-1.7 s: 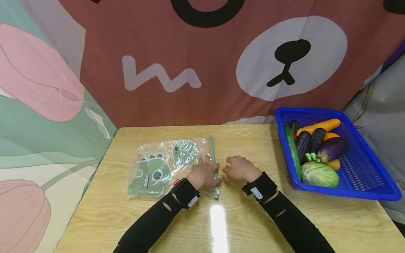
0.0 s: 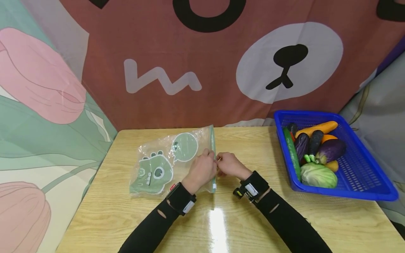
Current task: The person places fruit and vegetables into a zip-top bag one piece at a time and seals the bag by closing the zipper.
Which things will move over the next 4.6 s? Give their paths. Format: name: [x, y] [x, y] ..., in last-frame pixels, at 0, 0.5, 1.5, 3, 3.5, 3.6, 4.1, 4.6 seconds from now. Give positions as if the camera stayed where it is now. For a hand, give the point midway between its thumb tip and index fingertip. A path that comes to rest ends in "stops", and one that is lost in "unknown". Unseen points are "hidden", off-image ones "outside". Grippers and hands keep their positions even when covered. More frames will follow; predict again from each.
clear zip-top bag with green print: [174, 163] [176, 158] [183, 157] [195, 158] [191, 158] stops
left hand: [215, 161] [203, 148] [184, 149] [190, 142] stops
right hand: [215, 162] [218, 162] [220, 155] [226, 149] [235, 144] [245, 141] [279, 149] [290, 152]

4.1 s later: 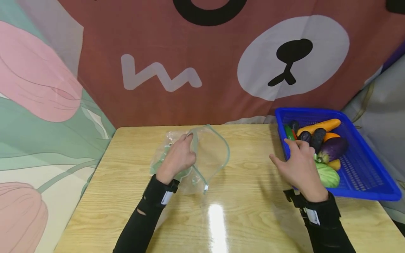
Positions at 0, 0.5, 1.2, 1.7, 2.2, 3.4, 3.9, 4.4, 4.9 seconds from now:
green cucumber: [290, 135] [290, 135] [291, 144] [293, 143] [295, 139] [246, 157] [231, 163] [209, 156] [207, 154]
left hand: [193, 143] [190, 143] [191, 144] [191, 144] [191, 143] [194, 143] [196, 143] [200, 143] [203, 142]
right hand: [281, 148] [292, 151] [294, 152] [296, 153] [299, 154] [263, 168] [243, 169] [221, 156] [212, 155]

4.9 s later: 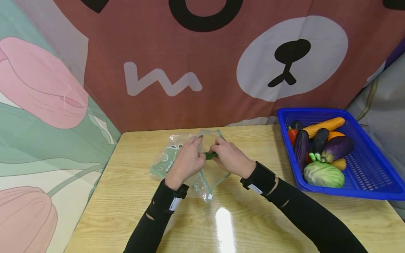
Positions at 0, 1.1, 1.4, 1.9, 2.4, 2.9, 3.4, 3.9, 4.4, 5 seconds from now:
green cucumber: [208, 156] [206, 165] stops
long purple eggplant: [301, 149] [301, 149] [301, 149] [301, 149] [297, 149] [297, 149] [297, 149] [296, 148] [297, 144] [300, 126]
right hand: [213, 157] [227, 152] [251, 138] [289, 129] [305, 133] [299, 138] [300, 138] [296, 134] [299, 125] [307, 102]

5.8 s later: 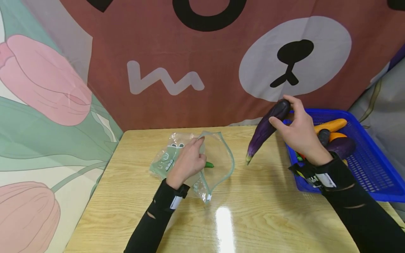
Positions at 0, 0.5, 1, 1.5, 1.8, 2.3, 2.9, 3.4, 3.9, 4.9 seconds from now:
long purple eggplant: [266, 129] [240, 138] [216, 147] [212, 155] [212, 163] [208, 170] stops
right hand: [279, 107] [255, 123] [228, 148] [215, 158] [213, 158] [212, 160] [234, 139] [272, 119] [296, 123] unknown

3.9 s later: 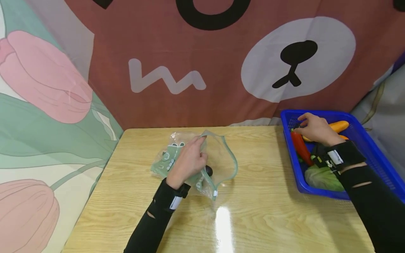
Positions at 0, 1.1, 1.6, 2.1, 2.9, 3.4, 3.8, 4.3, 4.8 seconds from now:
red chili pepper: [301, 147] hidden hidden hidden [305, 124] [277, 131] [248, 146] [228, 154] [214, 160]

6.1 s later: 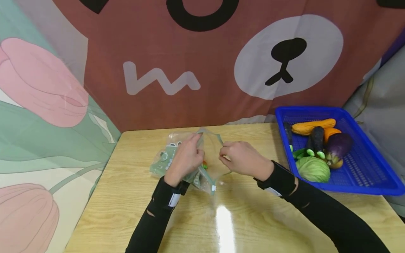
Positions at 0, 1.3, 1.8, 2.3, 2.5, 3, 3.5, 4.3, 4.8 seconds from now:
slim black eggplant: [318, 139] hidden hidden [313, 131] [310, 131] [311, 127] [296, 127] [242, 154] [214, 164]
right hand: [224, 159] [308, 130] unknown

